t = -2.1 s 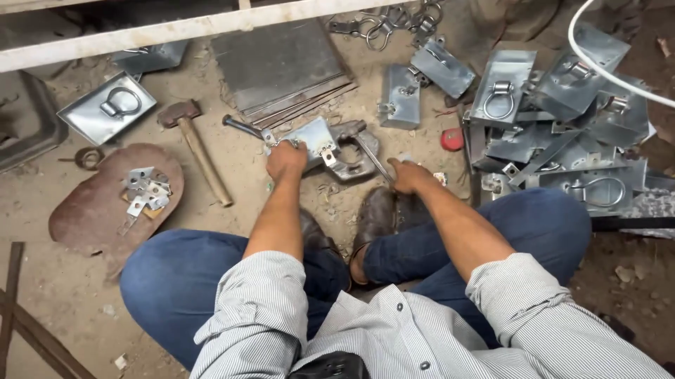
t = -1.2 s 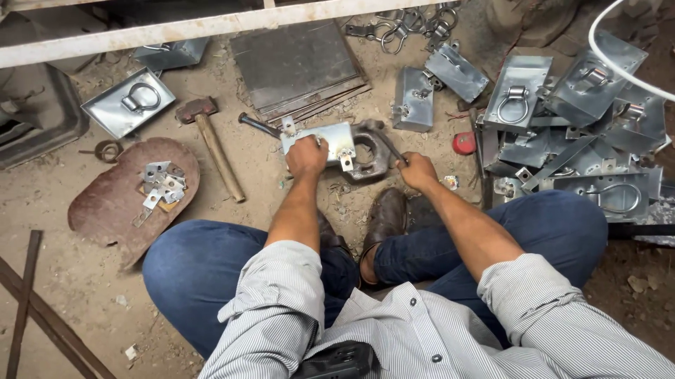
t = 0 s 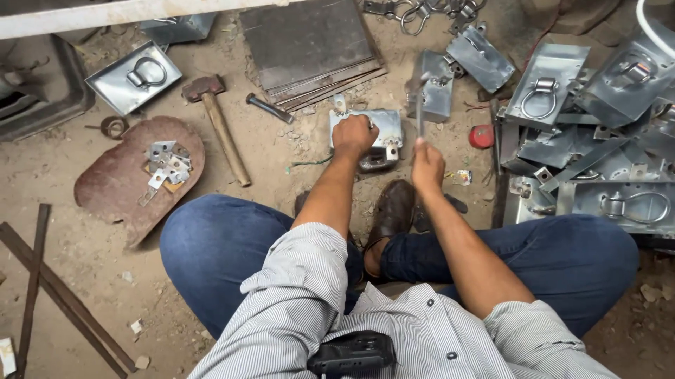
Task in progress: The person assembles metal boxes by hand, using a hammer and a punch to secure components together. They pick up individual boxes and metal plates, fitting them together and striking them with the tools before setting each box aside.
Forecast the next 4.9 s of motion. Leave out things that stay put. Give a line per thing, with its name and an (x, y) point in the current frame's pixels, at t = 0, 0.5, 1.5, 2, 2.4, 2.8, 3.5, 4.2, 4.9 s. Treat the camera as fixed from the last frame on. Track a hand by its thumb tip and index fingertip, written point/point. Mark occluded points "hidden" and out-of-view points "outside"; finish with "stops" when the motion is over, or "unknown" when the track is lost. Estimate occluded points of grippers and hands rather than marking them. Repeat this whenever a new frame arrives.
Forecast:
small metal-handled hammer: (420, 114) (426, 109) (419, 130) (427, 132) (416, 129) (428, 113) (407, 148) (414, 134) (411, 127)
left hand: (374, 128)/(363, 128) (373, 128)/(364, 129) (375, 129)/(363, 130) (375, 129)/(364, 131) (376, 129)/(364, 130) (376, 128)/(364, 129) (378, 129)/(366, 130) (379, 125)/(366, 131) (361, 124)/(338, 130)
right hand: (418, 142)/(413, 159) (422, 136)/(416, 157) (419, 148)/(413, 168) (427, 145)/(420, 164) (417, 150)/(415, 168) (422, 141)/(416, 159) (416, 161)/(412, 175) (415, 154)/(412, 174) (411, 147)/(409, 167)

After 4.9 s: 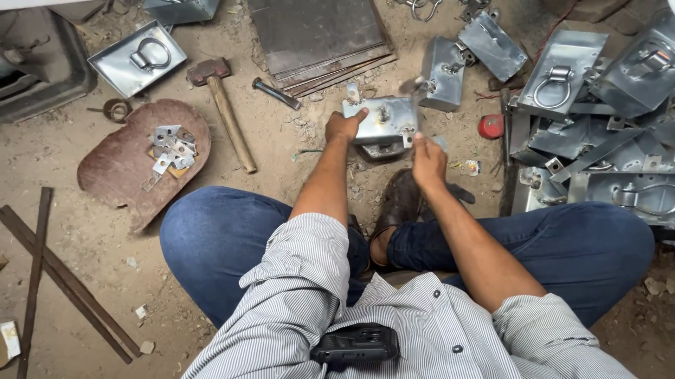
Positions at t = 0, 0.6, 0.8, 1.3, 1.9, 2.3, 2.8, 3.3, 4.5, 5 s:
galvanized metal latch box: (380, 119) (380, 113) (379, 113) (378, 109) (379, 110) (381, 108) stops
small metal-handled hammer: (418, 114) (424, 111) (408, 121) (417, 111) (404, 127) (405, 119) (397, 132) (395, 125) (409, 121) (414, 120)
left hand: (366, 110)/(342, 117) (367, 107)/(344, 116) (368, 108)/(343, 115) (368, 107)/(344, 114) (369, 107)/(346, 114) (366, 107)/(347, 112) (368, 110)/(353, 115) (372, 112)/(356, 118) (366, 112)/(352, 119) (367, 109)/(350, 114)
right hand: (417, 135)/(415, 156) (422, 136)/(416, 155) (415, 134)/(412, 153) (414, 134)/(411, 150) (411, 142)/(408, 158) (411, 138)/(411, 154) (404, 148)/(408, 161) (400, 143)/(404, 156) (420, 133)/(419, 150) (417, 133)/(412, 152)

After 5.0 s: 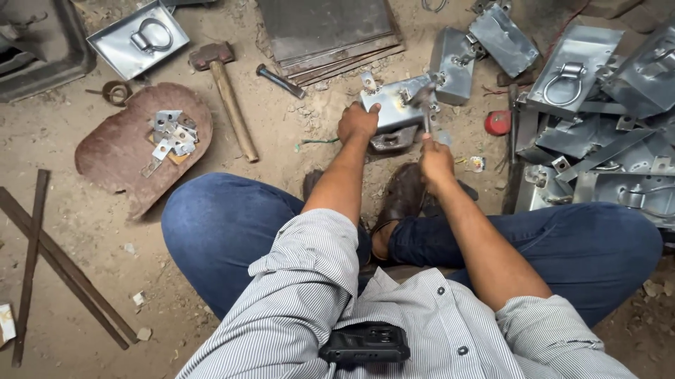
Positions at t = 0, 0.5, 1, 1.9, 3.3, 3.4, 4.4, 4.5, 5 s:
small metal-handled hammer: (426, 118) (448, 109) (437, 103) (439, 106) (441, 119) (448, 117) (393, 106) (404, 97) (412, 95)
left hand: (378, 105)/(360, 108) (378, 105)/(359, 109) (377, 105)/(359, 108) (379, 106)/(361, 108) (382, 107)/(356, 90) (379, 109)/(355, 92) (388, 114)/(355, 99) stops
right hand: (428, 132)/(422, 151) (435, 130)/(426, 151) (433, 128)/(427, 148) (436, 129)/(428, 150) (431, 137)/(428, 156) (435, 135)/(432, 153) (403, 125)/(408, 139) (405, 122)/(408, 136) (417, 117)/(415, 140)

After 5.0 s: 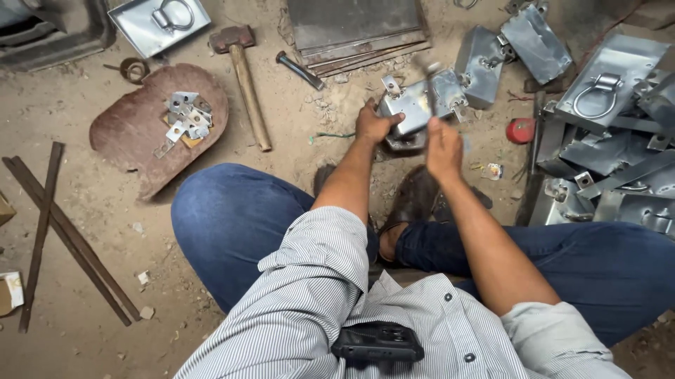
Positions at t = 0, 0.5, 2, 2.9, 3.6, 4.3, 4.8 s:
galvanized metal latch box: (423, 101) (422, 100) (393, 91) (412, 100) (396, 110) (375, 95) (400, 96)
small metal-handled hammer: (431, 97) (418, 105) (461, 114) (466, 118) (458, 120) (501, 104) (515, 108)
left hand: (403, 117)/(370, 99) (403, 115)/(372, 100) (362, 88)/(356, 92) (379, 107)/(392, 83) (404, 132)/(412, 97) (388, 112)/(396, 84) (410, 111)/(429, 87)
right hand: (435, 120)/(429, 143) (432, 122)/(426, 138) (459, 133)/(447, 154) (459, 136)/(447, 155) (451, 140)/(440, 158) (494, 122)/(470, 138) (515, 117)/(490, 132)

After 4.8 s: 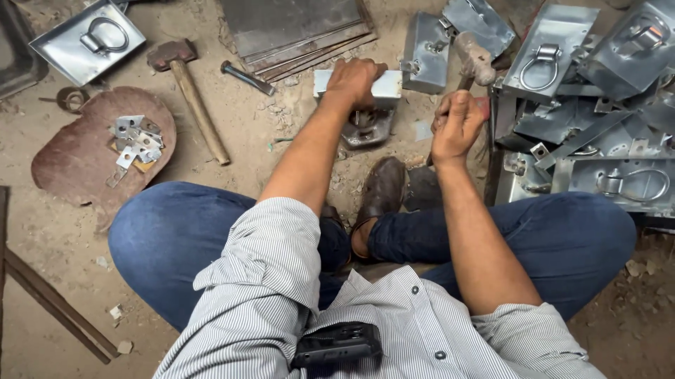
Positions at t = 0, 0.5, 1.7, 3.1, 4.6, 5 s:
galvanized metal latch box: (358, 87) (359, 88) (358, 90) (368, 55) (360, 44) (359, 50)
small metal-handled hammer: (464, 86) (435, 92) (419, 81) (428, 81) (445, 72) (397, 88)
left hand: (369, 101)/(385, 75) (371, 106)/(382, 70) (371, 106)/(383, 71) (388, 83)/(375, 62) (381, 74)/(371, 60) (376, 81)/(370, 66)
right hand: (464, 95)/(445, 112) (429, 101)/(420, 128) (421, 91)/(411, 108) (425, 93)/(417, 108) (437, 85)/(420, 93) (397, 96)/(398, 108)

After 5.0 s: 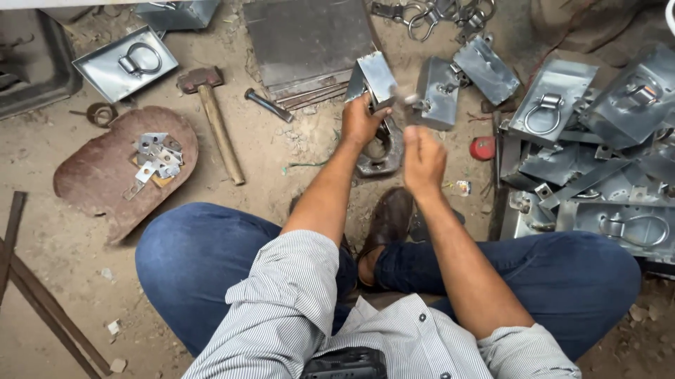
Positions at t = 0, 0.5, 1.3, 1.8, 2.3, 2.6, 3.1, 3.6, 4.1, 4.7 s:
small metal-handled hammer: (407, 121) (409, 125) (394, 175) (391, 181) (388, 181) (389, 180) (391, 171) (390, 175) stops
right hand: (408, 128)/(407, 139) (409, 133)/(408, 146) (394, 188)/(398, 174) (387, 197)/(397, 172) (384, 196)/(395, 177) (386, 198)/(395, 187) (392, 193)/(398, 187) (384, 200)/(392, 192) stops

